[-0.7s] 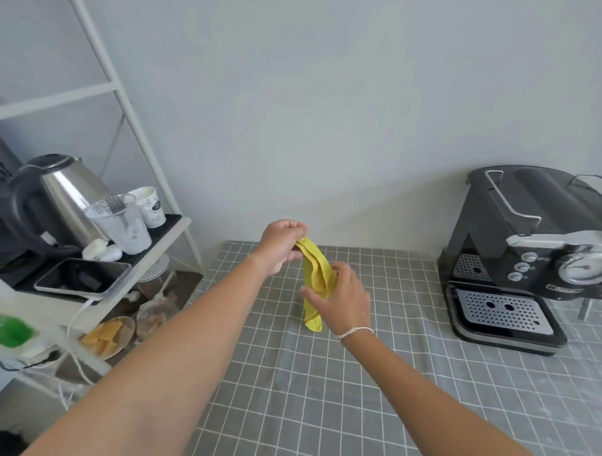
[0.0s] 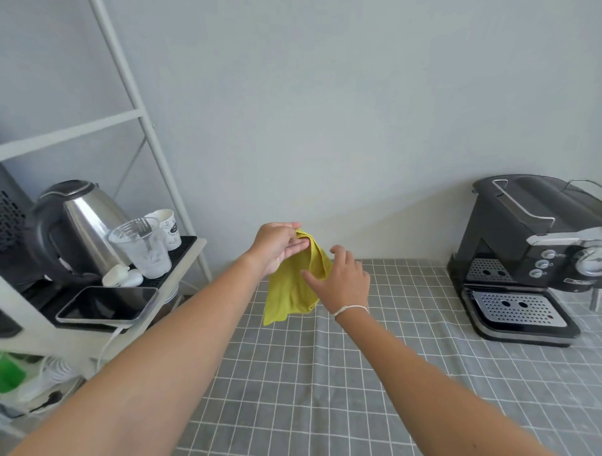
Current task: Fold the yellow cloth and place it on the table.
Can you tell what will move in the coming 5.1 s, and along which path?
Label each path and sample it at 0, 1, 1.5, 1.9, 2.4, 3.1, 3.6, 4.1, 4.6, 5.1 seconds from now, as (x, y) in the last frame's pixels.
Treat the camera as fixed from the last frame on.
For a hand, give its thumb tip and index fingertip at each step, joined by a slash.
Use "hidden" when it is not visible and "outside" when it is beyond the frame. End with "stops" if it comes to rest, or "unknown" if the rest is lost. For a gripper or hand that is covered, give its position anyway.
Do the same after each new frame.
yellow cloth: (293, 282) (300, 274) (339, 273) (336, 273) (330, 274) (343, 277) (340, 251) (336, 356) (332, 349) (331, 351)
left hand: (295, 242)/(302, 229) (283, 241)/(288, 228) (309, 233)/(308, 234) (318, 229)/(310, 230) (318, 224)/(316, 220) (316, 246)/(309, 248) (310, 239)/(315, 238) (308, 366)/(316, 365) (304, 331)/(296, 321) (315, 364)/(307, 365)
right hand: (304, 271)/(332, 253) (341, 245)/(333, 243) (370, 230)/(366, 226) (377, 231)/(361, 225) (367, 233)/(359, 230) (379, 229)/(360, 231) (383, 230)/(367, 228) (372, 368)/(359, 364) (362, 326)/(363, 318) (361, 365)/(361, 369)

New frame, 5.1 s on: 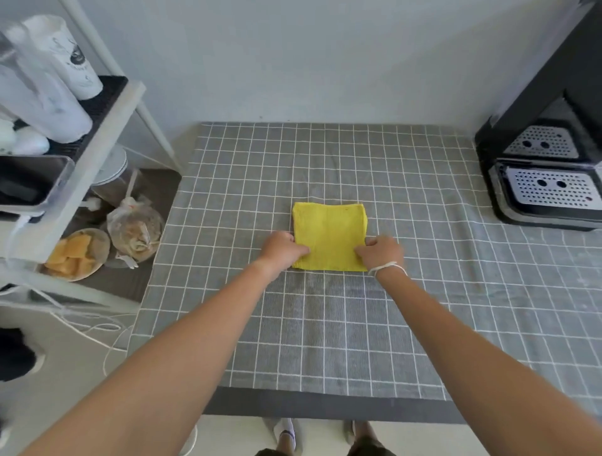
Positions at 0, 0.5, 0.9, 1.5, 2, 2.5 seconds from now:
yellow cloth: (329, 237) (263, 246) (212, 314) (213, 336) stops
left hand: (309, 250)/(300, 251) (234, 243)/(233, 237) (175, 333)/(171, 310) (162, 364)/(164, 338) (325, 336)/(328, 311) (372, 331)/(372, 300)
right hand: (363, 251)/(365, 257) (290, 247)/(296, 243) (247, 331)/(252, 318) (268, 366)/(265, 352) (396, 338)/(399, 321) (421, 336)/(426, 306)

